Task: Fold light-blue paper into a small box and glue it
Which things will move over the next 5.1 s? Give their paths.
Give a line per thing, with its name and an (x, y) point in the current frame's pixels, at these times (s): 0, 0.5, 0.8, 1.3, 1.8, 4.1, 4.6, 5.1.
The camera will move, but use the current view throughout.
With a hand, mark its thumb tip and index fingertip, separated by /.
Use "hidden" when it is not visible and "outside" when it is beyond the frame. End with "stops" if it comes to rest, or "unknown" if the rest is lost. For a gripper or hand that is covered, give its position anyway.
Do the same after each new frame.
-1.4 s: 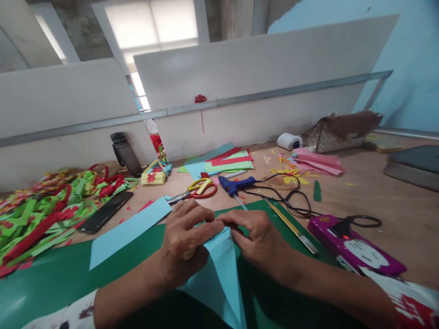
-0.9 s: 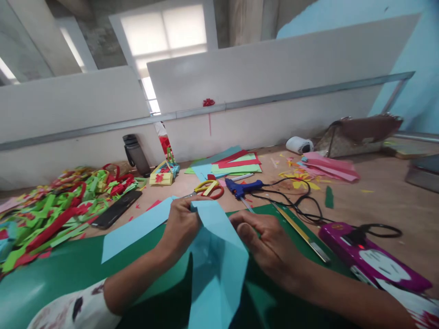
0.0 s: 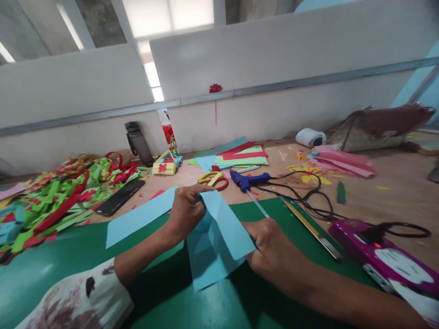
creased light-blue paper sheet: (216, 238) (217, 236) (221, 236) (222, 227) (221, 237) (217, 259) (219, 260) (225, 258)
left hand: (208, 199)/(218, 192) (210, 200)/(219, 193) (213, 200)/(222, 196) (206, 195)/(223, 182) (214, 197)/(220, 197) unknown
right hand: (244, 247)/(251, 255) (247, 254)/(245, 258) (248, 258)/(246, 262) (253, 242)/(250, 246) (255, 260)/(243, 254) (237, 217)/(238, 231) (240, 219)/(238, 229) (241, 216)/(242, 229)

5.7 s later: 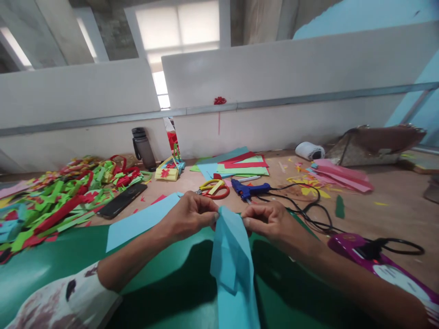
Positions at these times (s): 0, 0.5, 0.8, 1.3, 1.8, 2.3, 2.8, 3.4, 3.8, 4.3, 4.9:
creased light-blue paper sheet: (233, 262) (220, 258) (231, 271) (233, 249) (243, 261) (245, 263) (239, 233) (235, 222) (233, 251) (214, 217) (219, 232)
left hand: (225, 219)/(223, 225) (217, 214)/(213, 224) (222, 224)/(219, 230) (210, 214)/(214, 219) unknown
right hand: (242, 222)/(242, 232) (248, 200)/(240, 208) (236, 232)/(238, 223) (255, 220)/(261, 229) (238, 221)/(246, 226) (247, 223)/(241, 222) (255, 216)/(242, 208) (238, 218)/(233, 234) (213, 247)/(220, 254) (233, 256)/(233, 251) (247, 267)/(242, 272)

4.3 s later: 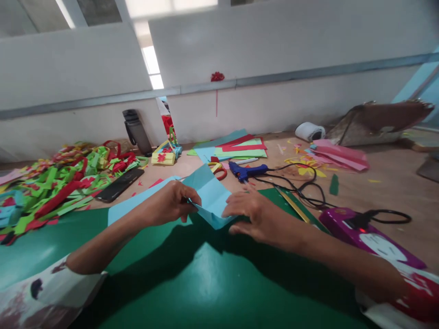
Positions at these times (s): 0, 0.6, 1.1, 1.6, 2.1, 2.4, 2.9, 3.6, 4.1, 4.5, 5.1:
creased light-blue paper sheet: (211, 196) (217, 210) (216, 211) (216, 210) (215, 208) (216, 209) stops
left hand: (198, 210)/(200, 214) (212, 238)/(219, 241) (207, 240)/(218, 245) (207, 239)/(214, 243) (204, 237)/(212, 242) (207, 240)/(218, 243) (206, 237)/(215, 243) (208, 237)/(212, 241) (209, 240)/(214, 246) (210, 241)/(216, 241) (208, 240)/(215, 240)
right hand: (230, 230)/(229, 226) (243, 240)/(238, 245) (240, 244)/(236, 253) (238, 242)/(242, 251) (234, 244)/(241, 250) (237, 240)/(241, 251) (230, 246)/(239, 254) (229, 242)/(234, 254) (230, 242)/(230, 249) (231, 248)/(238, 253) (230, 250)/(238, 252)

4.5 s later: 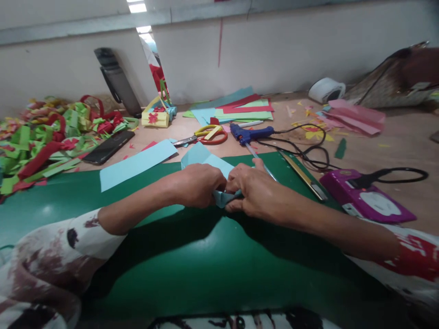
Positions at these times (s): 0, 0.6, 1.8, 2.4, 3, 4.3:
left hand: (209, 199)/(216, 200) (208, 199)/(214, 199) (209, 196)/(212, 196) (212, 195)/(217, 193) (216, 196)/(216, 201) (220, 187)/(223, 179)
right hand: (231, 205)/(238, 210) (229, 208)/(237, 209) (232, 204)/(234, 206) (230, 200)/(233, 209) (229, 197)/(227, 206) (227, 189)/(229, 195)

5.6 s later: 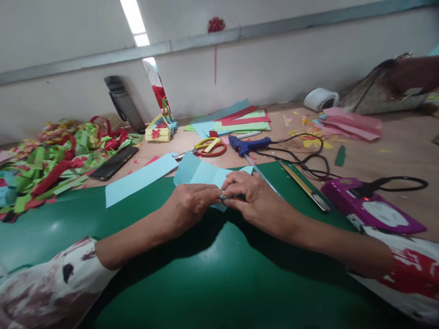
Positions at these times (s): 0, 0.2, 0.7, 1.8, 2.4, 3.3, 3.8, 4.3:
left hand: (215, 199)/(222, 200) (215, 196)/(219, 195) (207, 198)/(222, 193) (205, 189)/(209, 192) (208, 193)/(216, 191) (207, 190)/(214, 195) (210, 191)/(215, 197) (206, 193)/(212, 192)
right hand: (225, 200)/(224, 208) (225, 200)/(225, 208) (222, 199)/(225, 206) (224, 193)/(225, 199) (221, 193)/(221, 199) (223, 191)/(222, 198) (220, 191)/(222, 198) (231, 190)/(225, 199)

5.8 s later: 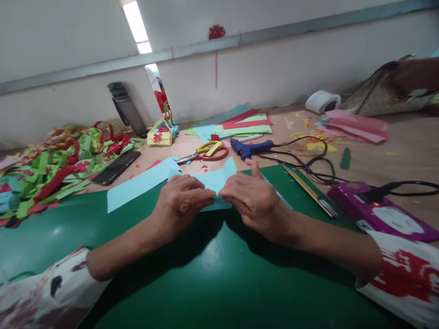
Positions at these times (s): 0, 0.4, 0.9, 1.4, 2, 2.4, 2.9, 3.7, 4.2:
left hand: (214, 200)/(215, 197) (211, 198)/(218, 201) (211, 197)/(214, 204) (216, 197)/(215, 204) (217, 202)/(219, 206) (217, 204)/(218, 211) (210, 206)/(209, 212) (198, 204)/(204, 206) (206, 208)/(206, 213)
right hand: (232, 194)/(222, 201) (231, 194)/(221, 203) (231, 195)/(224, 205) (228, 196)/(227, 208) (230, 198)/(226, 209) (234, 203)/(230, 214) (228, 201)/(229, 215) (223, 203)/(228, 212) (217, 207)/(222, 214)

